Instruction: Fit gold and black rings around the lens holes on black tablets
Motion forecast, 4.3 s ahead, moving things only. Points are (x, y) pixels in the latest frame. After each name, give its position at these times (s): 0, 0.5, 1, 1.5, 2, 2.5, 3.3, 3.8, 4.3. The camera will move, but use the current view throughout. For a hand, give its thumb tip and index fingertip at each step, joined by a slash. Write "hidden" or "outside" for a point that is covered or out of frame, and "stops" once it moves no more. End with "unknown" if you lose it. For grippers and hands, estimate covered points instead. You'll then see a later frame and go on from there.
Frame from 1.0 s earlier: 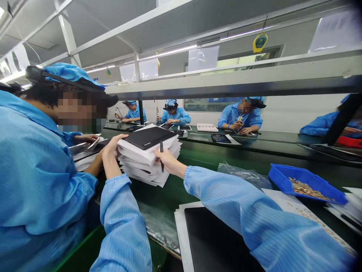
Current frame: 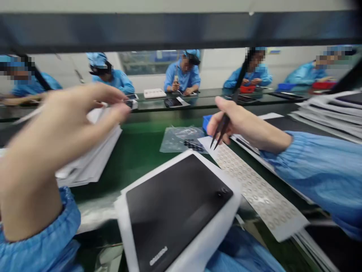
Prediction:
black tweezers: (221, 128) (244, 143) (233, 137) (234, 137) (241, 144) (245, 171) (246, 172) (257, 175) (260, 179)
gold ring sticker: hidden hidden hidden hidden (228, 158) (229, 185) stops
left hand: (153, 136)/(151, 126) (230, 167)/(226, 167) (225, 161)/(223, 156) (223, 161)/(220, 155) (219, 155)/(217, 153) (212, 189)/(224, 191) (213, 190)/(225, 193) (214, 191)/(231, 191) (213, 192)/(229, 192)
right hand: (210, 103)/(209, 136) (234, 141)/(234, 146) (225, 134)/(227, 140) (225, 135)/(226, 141) (231, 142)/(231, 152) (235, 166)/(235, 176) (235, 168)/(237, 177) (241, 177)/(241, 178) (239, 182)/(241, 178)

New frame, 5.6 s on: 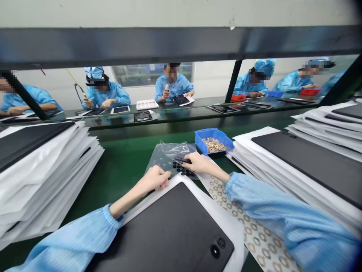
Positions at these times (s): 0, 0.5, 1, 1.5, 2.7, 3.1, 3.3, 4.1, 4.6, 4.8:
black tweezers: (182, 160) (179, 154) (178, 159) (186, 153) (234, 227) (272, 228) (264, 236) (266, 241) (264, 236) (264, 235)
clear plastic sheet of black rings: (171, 159) (170, 151) (168, 152) (167, 155) stops
left hand: (173, 173)/(168, 183) (174, 163)/(175, 166) (174, 165)/(175, 167) (174, 169)/(173, 176) (205, 229)/(190, 234) (204, 250)/(221, 247) (204, 252)/(221, 249) (202, 252)/(221, 251) stops
right hand: (180, 164)/(185, 165) (176, 157)/(179, 159) (176, 165)/(175, 169) (182, 162)/(183, 167) (224, 240)/(230, 247) (257, 211)/(243, 236) (237, 232)/(236, 231) (230, 232)/(235, 239) (231, 227)/(236, 236) (230, 229)/(234, 237)

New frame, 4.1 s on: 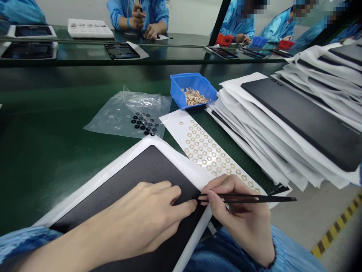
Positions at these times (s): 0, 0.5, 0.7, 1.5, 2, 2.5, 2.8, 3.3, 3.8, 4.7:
black tweezers: (247, 199) (243, 193) (243, 191) (236, 184) (262, 187) (128, 105) (125, 105) (165, 142) (188, 116) (211, 108)
black tablet on a white sheet: (127, 210) (127, 210) (127, 210) (127, 210) (127, 210) (127, 210) (127, 210) (135, 218) (116, 212) (20, 159)
left hand: (176, 215)/(195, 209) (177, 214)/(194, 209) (176, 215)/(194, 211) (176, 215)/(188, 213) (179, 213)/(178, 210) (178, 211)/(175, 208) (155, 183)/(155, 180) (137, 153)/(135, 156) (100, 132)/(96, 147) (122, 143)/(123, 129)
right hand: (207, 192)/(213, 200) (208, 187)/(213, 196) (207, 188)/(211, 197) (207, 192)/(207, 192) (229, 196)/(229, 202) (114, 117)/(121, 120) (116, 118)/(121, 118) (158, 150)/(175, 152) (166, 124)/(180, 137) (194, 100)/(196, 124)

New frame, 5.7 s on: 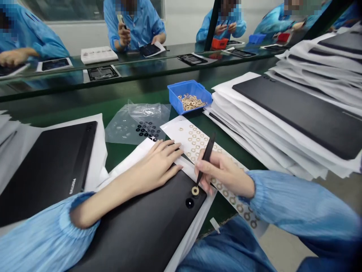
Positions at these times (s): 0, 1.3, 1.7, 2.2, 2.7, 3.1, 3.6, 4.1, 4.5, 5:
black tweezers: (206, 159) (213, 162) (219, 164) (224, 168) (235, 143) (193, 76) (187, 70) (165, 90) (149, 127) (150, 116)
gold ring sticker: (195, 190) (197, 192) (198, 192) (197, 191) (204, 173) hidden hidden hidden hidden hidden
left hand: (182, 169)/(185, 156) (179, 211)/(192, 202) (182, 210)/(198, 196) (186, 211)/(200, 194) (186, 208)/(191, 196) (183, 211)/(189, 201) (148, 155)/(151, 157) (137, 144)/(135, 150) (137, 142)/(134, 145) (141, 133)/(145, 138)
right hand: (194, 160)/(199, 168) (197, 172)/(203, 176) (200, 173)/(203, 179) (203, 179)/(204, 183) (211, 152)/(212, 160) (189, 79)/(186, 81) (180, 81)/(181, 83) (163, 105)/(167, 104) (148, 136)/(157, 137) (145, 125)/(154, 132)

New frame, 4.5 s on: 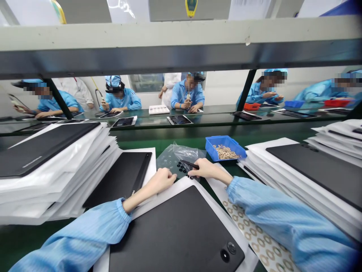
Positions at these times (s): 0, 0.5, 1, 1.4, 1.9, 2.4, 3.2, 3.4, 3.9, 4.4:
black tweezers: (190, 165) (193, 157) (188, 159) (187, 162) (186, 165) (186, 165) (211, 189) (233, 225) (235, 227) (286, 234)
left hand: (178, 175)/(174, 177) (184, 168)/(184, 173) (186, 168)/(186, 169) unknown
right hand: (188, 172)/(195, 175) (188, 163)/(194, 170) (187, 168)/(188, 169) (187, 169)/(187, 172) (188, 172)/(189, 175) (188, 172)/(188, 176) (213, 206)/(216, 212) (232, 239)/(235, 246) (236, 244)/(241, 250) (258, 218)/(251, 242)

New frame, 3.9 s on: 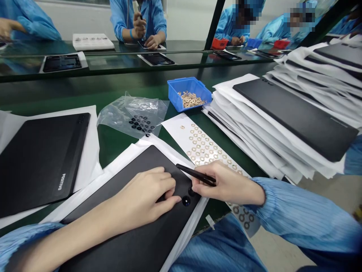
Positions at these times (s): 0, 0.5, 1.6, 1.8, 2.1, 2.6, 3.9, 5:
black tweezers: (196, 175) (243, 172) (233, 190) stops
left hand: (177, 196)/(165, 201) (173, 202)/(191, 196) (167, 203)/(192, 194) (167, 203)/(192, 195) (168, 203)/(193, 195) (168, 204)/(191, 197) (168, 204)/(192, 197) (169, 202)/(193, 195)
right hand: (197, 188)/(200, 193) (220, 164)/(210, 185) (202, 182)/(206, 192) stops

